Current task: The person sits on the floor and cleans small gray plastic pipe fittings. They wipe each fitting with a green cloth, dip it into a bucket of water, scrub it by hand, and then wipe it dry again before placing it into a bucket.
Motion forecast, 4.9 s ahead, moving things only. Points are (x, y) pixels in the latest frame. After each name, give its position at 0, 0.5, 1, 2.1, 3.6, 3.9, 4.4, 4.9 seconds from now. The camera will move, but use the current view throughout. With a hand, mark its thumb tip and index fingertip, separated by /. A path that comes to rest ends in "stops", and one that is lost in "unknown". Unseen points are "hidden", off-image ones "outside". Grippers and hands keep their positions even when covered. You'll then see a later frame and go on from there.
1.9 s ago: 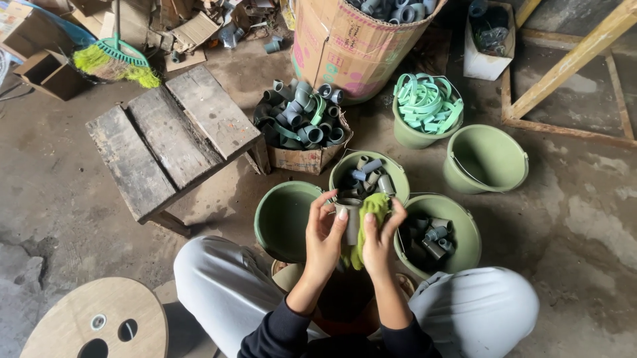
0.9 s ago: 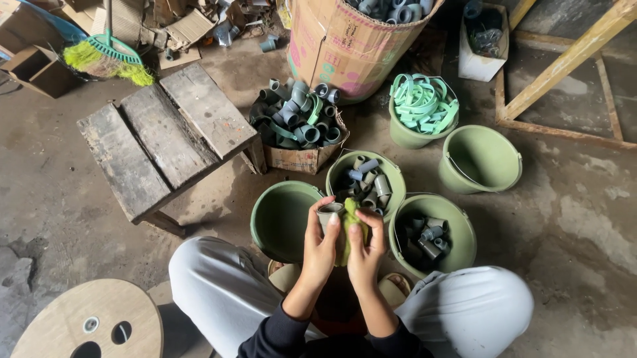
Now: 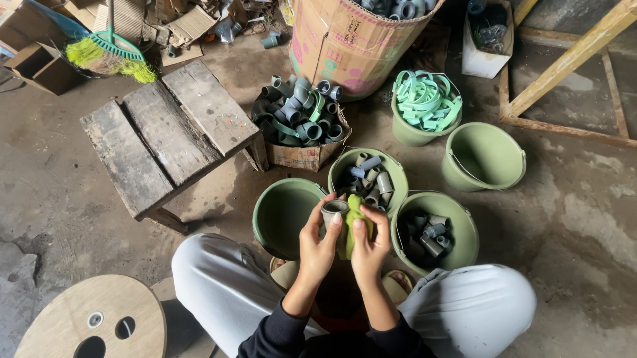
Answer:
gray pipe coupling: (334, 218) (340, 222) (346, 228) (325, 238) (348, 226) (351, 228) (354, 230) (340, 228)
lime green cloth: (356, 223) (356, 226) (357, 236) (354, 257) (374, 246) (376, 249) (368, 254) (353, 272)
left hand: (341, 216)/(335, 192) (321, 211)/(325, 192) (337, 223)/(355, 198) (335, 246)/(335, 223) (335, 238)/(325, 220) (336, 248)/(334, 223) (343, 252)/(341, 230) (351, 242)/(342, 212)
right hand: (359, 218)/(362, 207) (364, 221)/(366, 210) (371, 217)/(368, 208) (329, 257)/(341, 238) (356, 244)/(389, 210) (369, 230)/(385, 196) (380, 230)/(375, 200) (368, 213)/(349, 212)

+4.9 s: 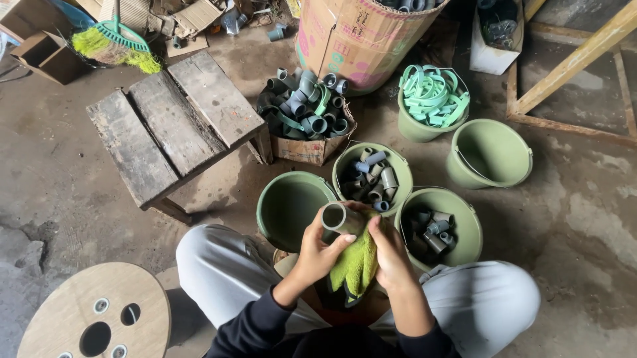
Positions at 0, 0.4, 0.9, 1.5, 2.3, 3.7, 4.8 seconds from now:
gray pipe coupling: (343, 220) (348, 219) (350, 225) (355, 213) (429, 218) hidden hidden
lime green cloth: (355, 265) (391, 224) (372, 238) (369, 239) (402, 251) (392, 216) (392, 216)
small blue-gray pipe fitting: (375, 158) (375, 158) (375, 158) (375, 158) (375, 158) (371, 154) (291, 203)
left hand: (354, 234)/(346, 204) (350, 237)/(348, 213) (349, 251)/(339, 206) (345, 227)/(351, 217) (413, 217)/(410, 216) (358, 166)/(353, 162) (277, 209)/(275, 199)
right hand: (372, 205)/(353, 204) (406, 244)/(422, 200) (370, 226)/(383, 208) (375, 208)/(373, 201) (428, 243)/(415, 237) (381, 166)/(385, 152) (295, 203)/(299, 195)

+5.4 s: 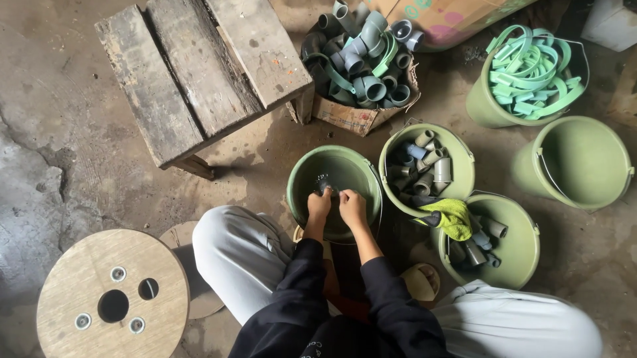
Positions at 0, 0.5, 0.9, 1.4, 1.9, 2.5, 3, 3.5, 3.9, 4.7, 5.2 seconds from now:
left hand: (331, 185)/(325, 192) (317, 184)/(327, 192) (320, 182)/(319, 185) (328, 184)/(324, 190) (335, 187)/(330, 196) (331, 184)/(325, 191) (328, 180)/(322, 188) (333, 185)/(332, 187) (327, 186)/(323, 189) (322, 178)/(322, 187) (325, 178)/(324, 191)
right hand: (340, 192)/(340, 194) (333, 192)/(334, 181) (328, 195)/(330, 189) (334, 189)/(341, 189) (336, 199)/(334, 188) (336, 194)/(337, 184) (333, 193)/(338, 191) (339, 185)/(342, 185) (335, 185)/(337, 191) (334, 189)/(341, 187) (336, 191)/(342, 186)

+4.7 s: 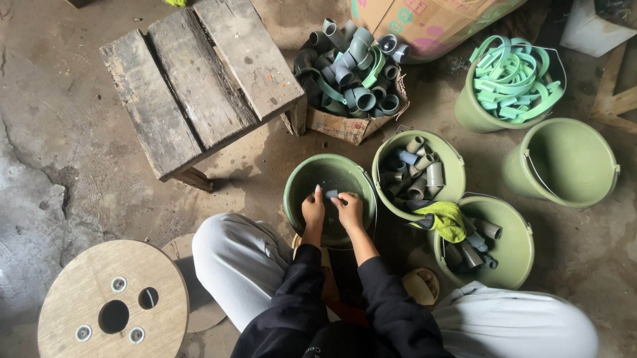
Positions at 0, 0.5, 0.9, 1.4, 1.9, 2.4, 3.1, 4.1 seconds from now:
small blue-gray pipe fitting: (330, 195) (332, 195) (334, 195) (334, 195) (319, 195) (341, 183) (358, 206) (430, 217)
left hand: (319, 187)/(319, 196) (321, 187)/(321, 200) (333, 193)/(328, 196) (332, 190)/(331, 193) (324, 193)/(312, 191) (348, 191)/(335, 165) (337, 205)/(339, 192) (434, 214)/(432, 213)
right hand: (331, 198)/(338, 195) (333, 200)/(339, 194) (336, 193)/(343, 195) (346, 185)/(341, 198) (336, 204)/(345, 200) (340, 192)/(347, 176) (350, 213)/(361, 198) (443, 235)/(454, 212)

